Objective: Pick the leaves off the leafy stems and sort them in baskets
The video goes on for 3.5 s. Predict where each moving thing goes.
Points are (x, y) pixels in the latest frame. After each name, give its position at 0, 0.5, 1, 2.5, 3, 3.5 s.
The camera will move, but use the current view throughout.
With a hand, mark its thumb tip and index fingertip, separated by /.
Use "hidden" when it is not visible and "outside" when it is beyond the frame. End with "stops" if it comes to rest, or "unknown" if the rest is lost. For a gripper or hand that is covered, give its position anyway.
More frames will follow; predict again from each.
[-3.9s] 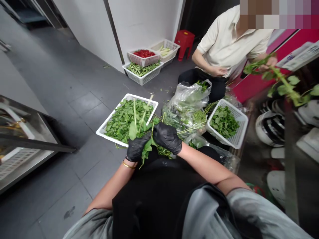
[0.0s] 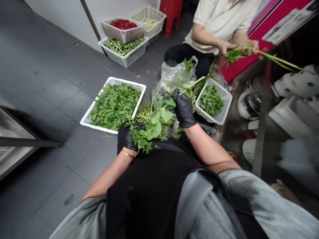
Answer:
bunch of leafy green stems: hidden (121, 130) (102, 120) (134, 125) (129, 125) (118, 122)
long leafy green stem: (172, 104) (135, 102) (117, 96) (146, 120) (144, 87) hidden
right hand: (172, 92)/(170, 97) (133, 89)/(134, 94) unknown

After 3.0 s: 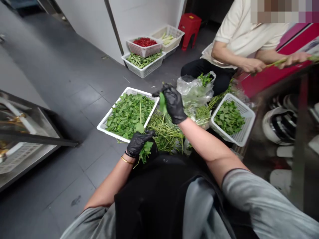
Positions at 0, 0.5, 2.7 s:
bunch of leafy green stems: (143, 139) (133, 136) (124, 130)
right hand: (156, 88)/(154, 90) (128, 127)/(135, 128) (122, 119)/(130, 125)

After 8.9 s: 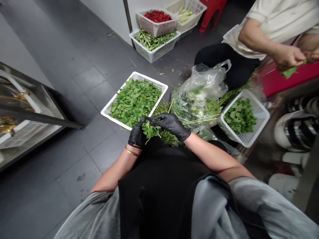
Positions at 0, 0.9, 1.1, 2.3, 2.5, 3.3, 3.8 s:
bunch of leafy green stems: (150, 130) (139, 124) (132, 123) (149, 133) (149, 127) (152, 125) (135, 115)
right hand: (151, 122)/(151, 120) (147, 132)/(148, 128) (157, 128)/(157, 126) (155, 126)/(147, 122) (153, 130)/(152, 123) (156, 134)/(162, 135) (150, 103)/(153, 105)

